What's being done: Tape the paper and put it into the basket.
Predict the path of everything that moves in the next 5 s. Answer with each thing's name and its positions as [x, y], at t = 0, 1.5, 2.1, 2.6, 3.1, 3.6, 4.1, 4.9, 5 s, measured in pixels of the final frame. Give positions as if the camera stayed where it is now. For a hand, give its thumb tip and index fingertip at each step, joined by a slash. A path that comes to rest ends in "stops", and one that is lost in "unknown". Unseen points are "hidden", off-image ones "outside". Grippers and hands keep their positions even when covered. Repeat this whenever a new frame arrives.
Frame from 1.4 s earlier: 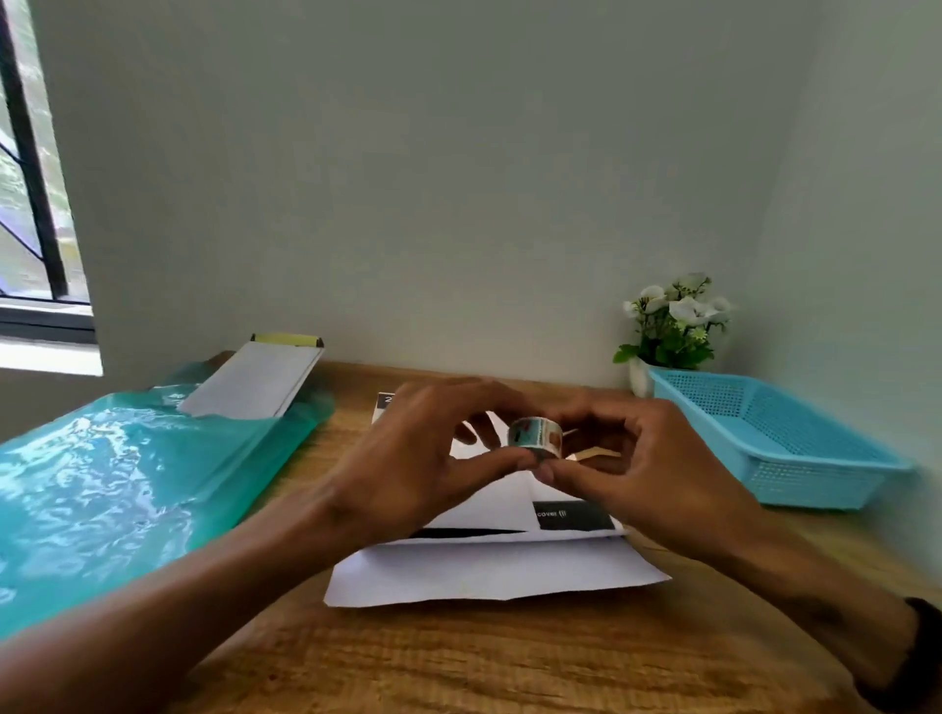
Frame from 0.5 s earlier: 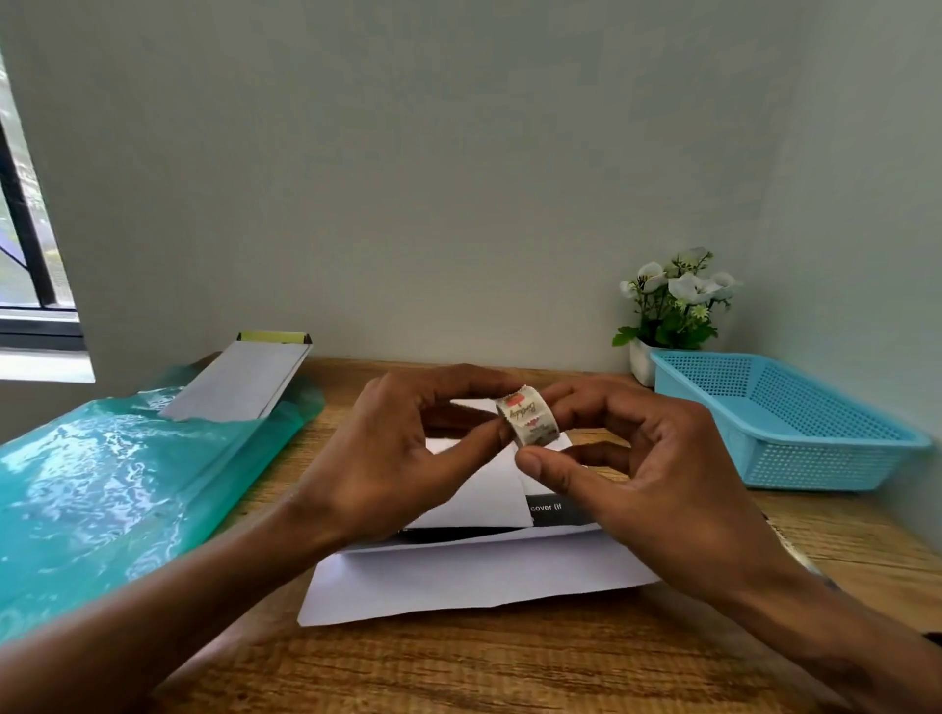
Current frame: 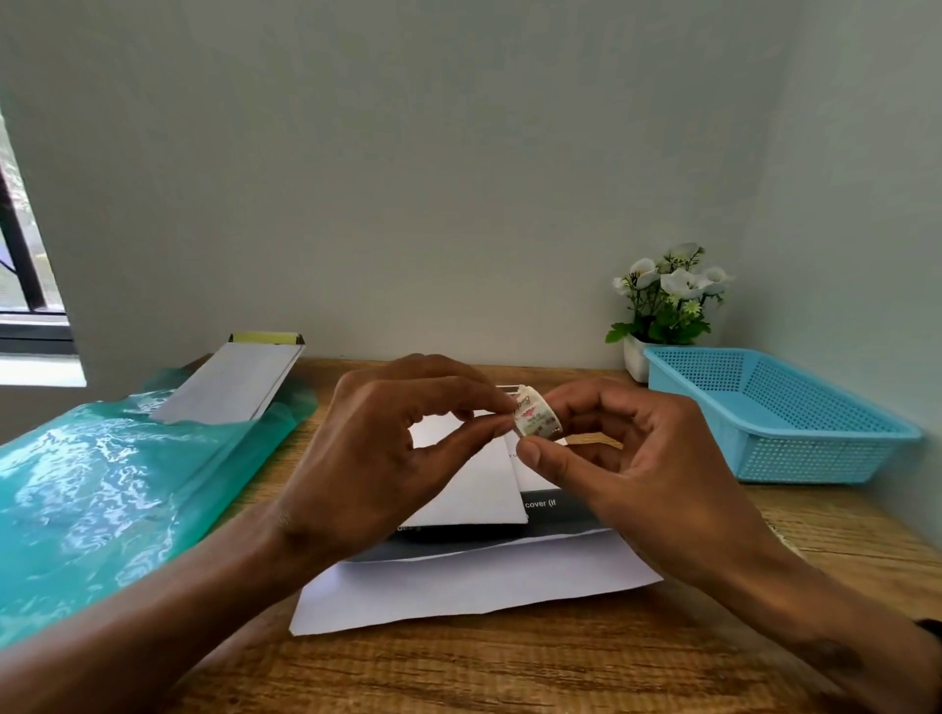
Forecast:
small printed tape roll: [537, 414] [527, 433] [537, 416] [531, 425] [524, 429] [521, 433] [529, 427] [591, 407] [621, 423]
left hand: [501, 425]/[504, 398] [502, 423]/[495, 424] [497, 403]/[499, 409] [500, 424]/[496, 421] [489, 425]/[488, 431] [484, 425]/[486, 438] [482, 413]/[493, 425] [455, 375]/[452, 380] [462, 382]/[461, 377]
right hand: [530, 452]/[534, 422] [519, 469]/[528, 429] [540, 448]/[543, 420] [531, 461]/[541, 431] [529, 465]/[534, 431] [526, 467]/[532, 432] [534, 459]/[538, 427] [588, 439]/[597, 407] [609, 448]/[613, 407]

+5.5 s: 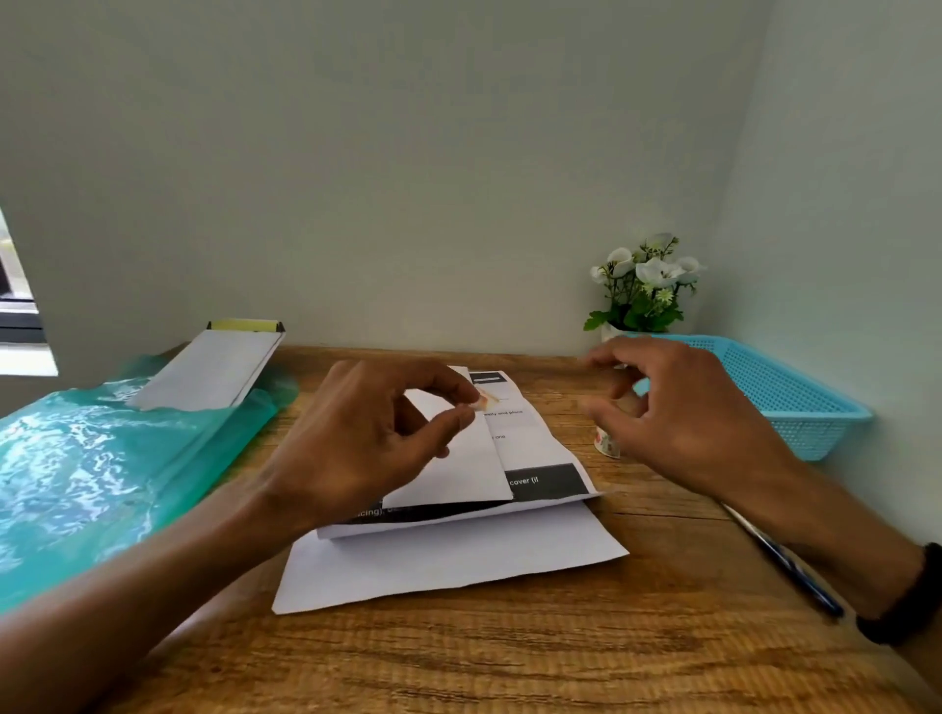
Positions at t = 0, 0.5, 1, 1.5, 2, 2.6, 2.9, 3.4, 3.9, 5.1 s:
plain white envelope: [456, 452] [456, 452] [456, 452] [443, 415] [388, 228] [409, 241] [407, 252] [398, 260] [391, 266] [405, 252]
small piece of printed tape: [484, 400] [509, 431] [494, 418] [511, 376] [475, 363] [488, 381] [483, 386] [479, 389] [469, 397] [474, 391]
left hand: [478, 415]/[482, 390] [504, 445]/[505, 416] [445, 380]/[389, 330] [456, 448]/[457, 436] [412, 339]/[420, 297] [429, 361]/[433, 315] [436, 379]/[430, 323] [470, 406]/[436, 334] [460, 396]/[430, 348] [452, 384]/[434, 343]
right hand: [572, 403]/[573, 360] [512, 444]/[519, 407] [521, 451]/[519, 390] [525, 429]/[538, 351] [480, 359]/[507, 329] [490, 380]/[509, 356] [487, 388]/[506, 366] [482, 392]/[500, 368] [475, 398]/[492, 374] [499, 384]/[506, 355]

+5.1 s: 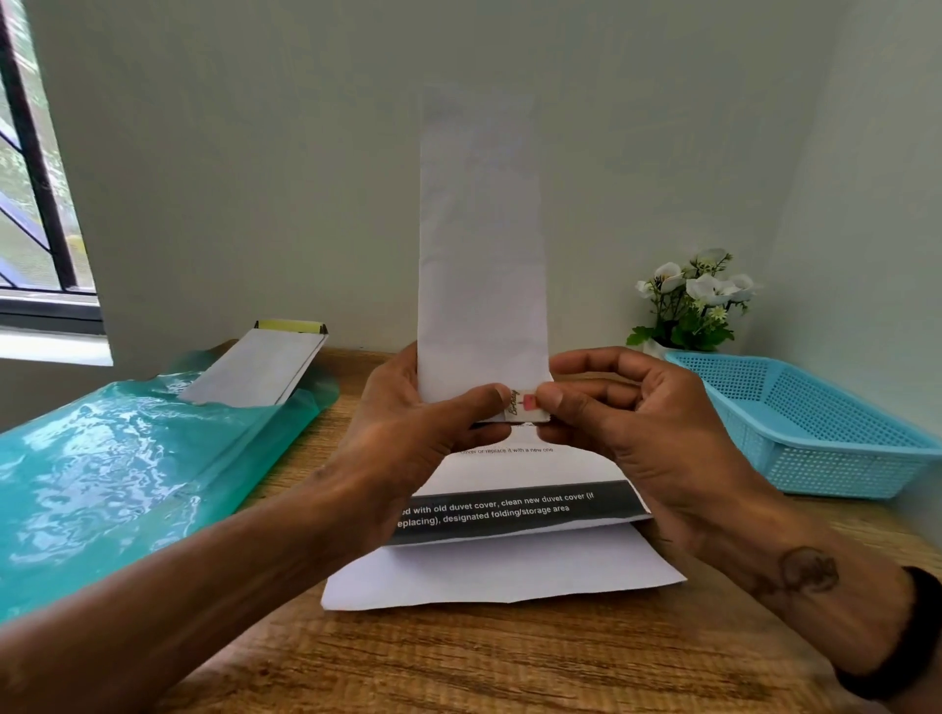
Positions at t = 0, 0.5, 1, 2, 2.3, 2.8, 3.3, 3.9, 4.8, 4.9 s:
plain white envelope: [481, 259] [476, 279] [489, 268] [440, 313] [475, 250] [582, 248] [755, 263] [905, 380] [864, 439] [864, 437]
small piece of printed tape: [524, 403] [528, 398] [531, 408] [504, 421] [461, 395] [501, 392] hidden hidden hidden hidden
left hand: [503, 395]/[484, 353] [516, 419]/[484, 355] [516, 425]/[485, 360] [411, 321]/[416, 306] [436, 245]/[450, 250] [534, 245]/[529, 276] [763, 233]/[737, 159] outside [898, 491]/[913, 457] [889, 488]/[899, 450]
right hand: [551, 397]/[557, 367] [551, 424]/[560, 372] [550, 412]/[558, 373] [542, 386]/[544, 366] [569, 174]/[585, 121] [695, 94]/[690, 54] outside outside outside outside

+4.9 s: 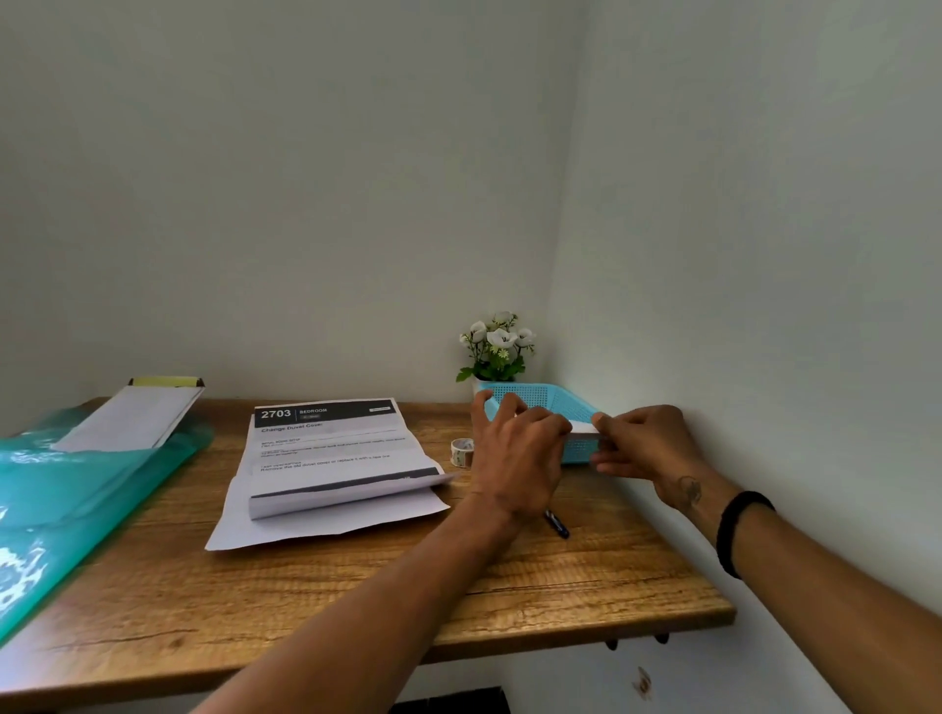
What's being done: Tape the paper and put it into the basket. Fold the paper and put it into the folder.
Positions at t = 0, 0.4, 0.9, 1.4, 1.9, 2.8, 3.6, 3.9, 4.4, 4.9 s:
plain white envelope: [578, 427] [547, 424] stops
printed sheet headed 2703: [336, 453] [336, 453] [336, 453] [333, 450] [321, 444] [321, 435] [344, 413] [329, 428] [330, 447] [304, 432]
left hand: [559, 446]/[565, 426] [517, 423]/[521, 398] [312, 408]/[305, 393] [259, 418]/[252, 413] [249, 418]/[241, 386] [275, 420]/[276, 409] [246, 361]/[241, 361] [275, 411]/[283, 403] [279, 410]/[284, 410] [250, 383]/[265, 387]
right hand: [598, 419]/[608, 433] [579, 387]/[594, 396] [418, 433]/[432, 440] [355, 447]/[393, 426] [360, 411]/[394, 377] [378, 406]/[392, 396] [413, 389]/[415, 383] [395, 406]/[394, 389] [398, 415]/[391, 399] [372, 410]/[385, 396]

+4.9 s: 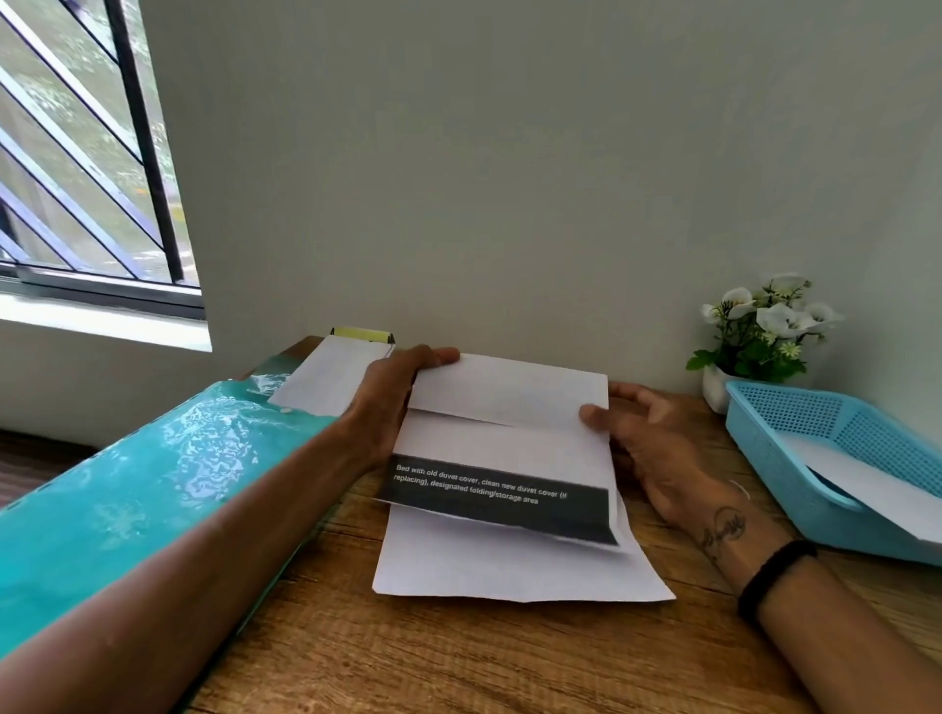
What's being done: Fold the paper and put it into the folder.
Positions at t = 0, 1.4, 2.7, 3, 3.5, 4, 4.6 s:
printed sheet headed 2703: [505, 442] [524, 399] [484, 395] [497, 394] [505, 410] [501, 452] [500, 449]
white envelope with yellow flap: [333, 374] [333, 374] [333, 374] [333, 374] [333, 374] [341, 369] [341, 342]
left hand: [443, 359]/[457, 361] [456, 379]/[452, 365] [460, 371]/[444, 365] [467, 369]/[449, 363] [423, 355]/[419, 343] [379, 385]/[305, 365] [379, 354]/[323, 307]
right hand: [582, 407]/[595, 386] [633, 369]/[624, 364] [575, 394]/[552, 377] [558, 383]/[550, 384] [558, 415]/[566, 388] [550, 446]/[561, 428] [547, 451]/[559, 447]

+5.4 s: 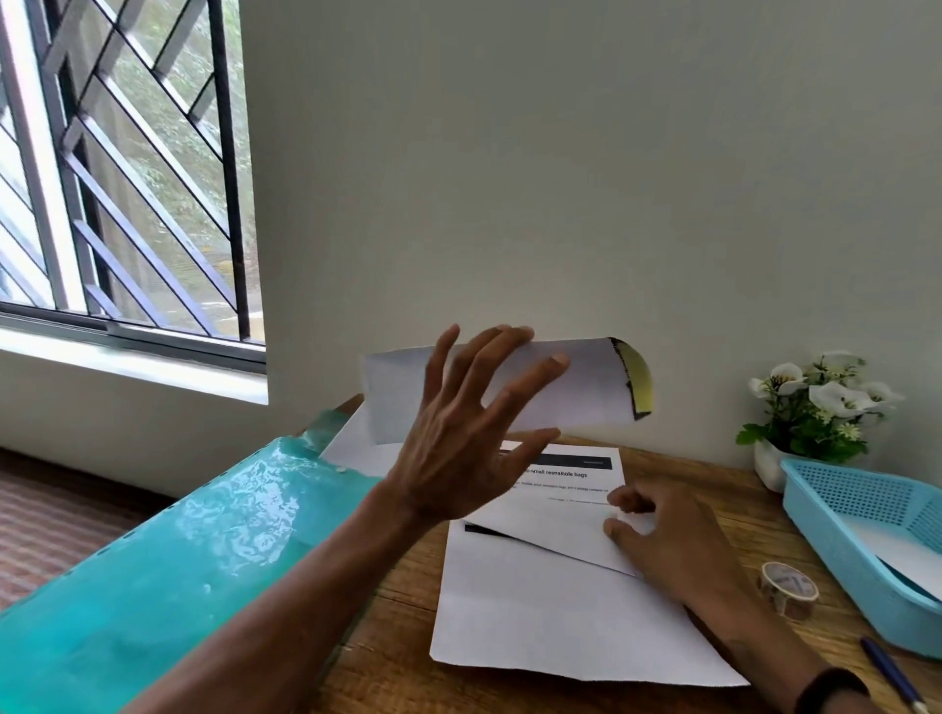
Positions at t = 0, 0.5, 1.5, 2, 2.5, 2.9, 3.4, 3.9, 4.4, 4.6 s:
printed sheet headed 2703: [552, 526] [563, 507] [623, 422] [644, 394] [632, 425] [627, 439] [620, 463] [605, 473] [599, 480] [603, 482]
white envelope with yellow flap: [500, 389] [440, 417] [463, 509] [408, 460] [391, 461] [392, 467] [382, 466] [371, 486] stops
left hand: [555, 426]/[548, 354] [495, 442]/[494, 348] [526, 537]/[514, 461] [489, 384]/[483, 395] [470, 378]/[454, 410] [464, 376]/[451, 408] [470, 379]/[444, 413] [486, 399]/[478, 410] [481, 394]/[473, 409] [488, 398]/[481, 413]
right hand: [604, 524]/[609, 498] [611, 492]/[618, 479] [702, 441]/[684, 422] [712, 435]/[709, 412] [696, 444]/[701, 424] [686, 453]/[690, 439] [673, 469]/[682, 455] [661, 484]/[660, 462] [647, 485]/[638, 468] [652, 493]/[639, 462]

